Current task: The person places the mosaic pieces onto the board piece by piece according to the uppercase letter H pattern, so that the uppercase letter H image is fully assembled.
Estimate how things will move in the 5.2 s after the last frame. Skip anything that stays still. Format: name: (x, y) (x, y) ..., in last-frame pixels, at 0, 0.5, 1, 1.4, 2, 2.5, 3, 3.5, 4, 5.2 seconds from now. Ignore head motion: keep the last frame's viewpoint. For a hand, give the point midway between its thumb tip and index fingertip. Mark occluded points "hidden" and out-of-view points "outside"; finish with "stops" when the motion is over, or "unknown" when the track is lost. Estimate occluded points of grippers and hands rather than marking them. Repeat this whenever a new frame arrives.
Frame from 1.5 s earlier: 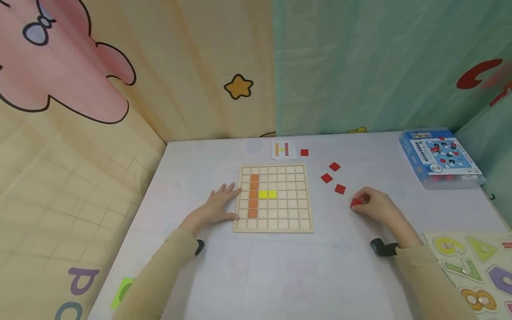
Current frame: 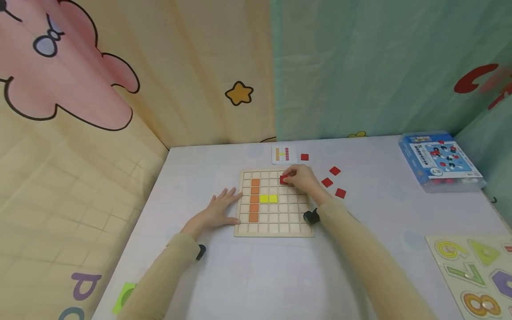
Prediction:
red square tile: (341, 193) (341, 193) (341, 193) (341, 193) (340, 192) (342, 191) (342, 193) (322, 189) (290, 187) (282, 190)
right hand: (282, 179) (280, 181) (279, 181) (294, 175) (341, 185) (338, 193) (341, 196) (322, 189) (290, 186) (280, 192)

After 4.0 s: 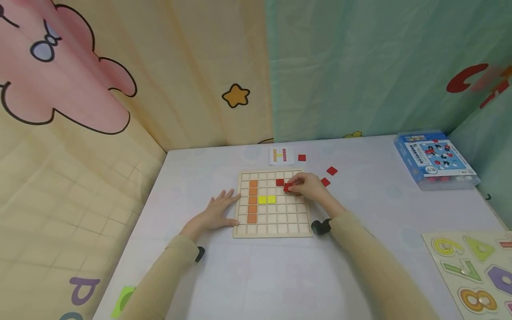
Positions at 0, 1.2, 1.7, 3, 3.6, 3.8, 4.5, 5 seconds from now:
red square tile: (326, 181) (326, 181) (326, 181) (323, 181) (323, 183) (316, 184) (283, 194) (280, 198)
right hand: (288, 186) (278, 192) (278, 192) (323, 182) (322, 185) (318, 185) (283, 194) (279, 197)

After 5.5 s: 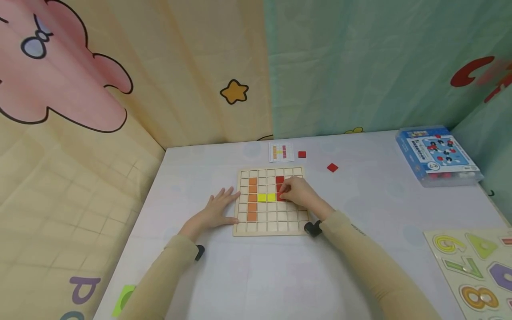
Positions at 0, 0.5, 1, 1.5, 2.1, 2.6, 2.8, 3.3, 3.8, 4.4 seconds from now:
red square tile: (332, 167) (332, 167) (332, 167) (331, 167) (334, 169) (327, 172) (311, 184) (282, 203) stops
right hand: (278, 197) (280, 195) (317, 167) (334, 166) (334, 170) (327, 173) (311, 182) (283, 203) (279, 206) (280, 206)

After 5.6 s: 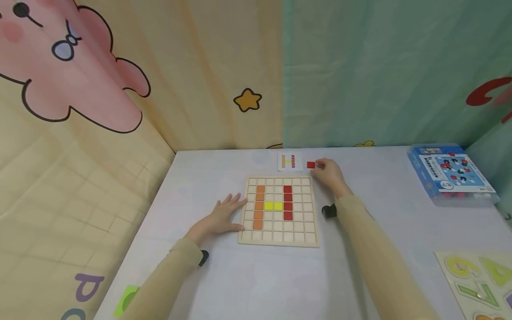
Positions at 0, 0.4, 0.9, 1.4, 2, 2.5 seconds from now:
red square tile: (311, 164) (310, 167) (313, 168) (315, 167) (306, 195) (289, 224)
right hand: (313, 167) (311, 169) (314, 171) (315, 170) (304, 194) (288, 223)

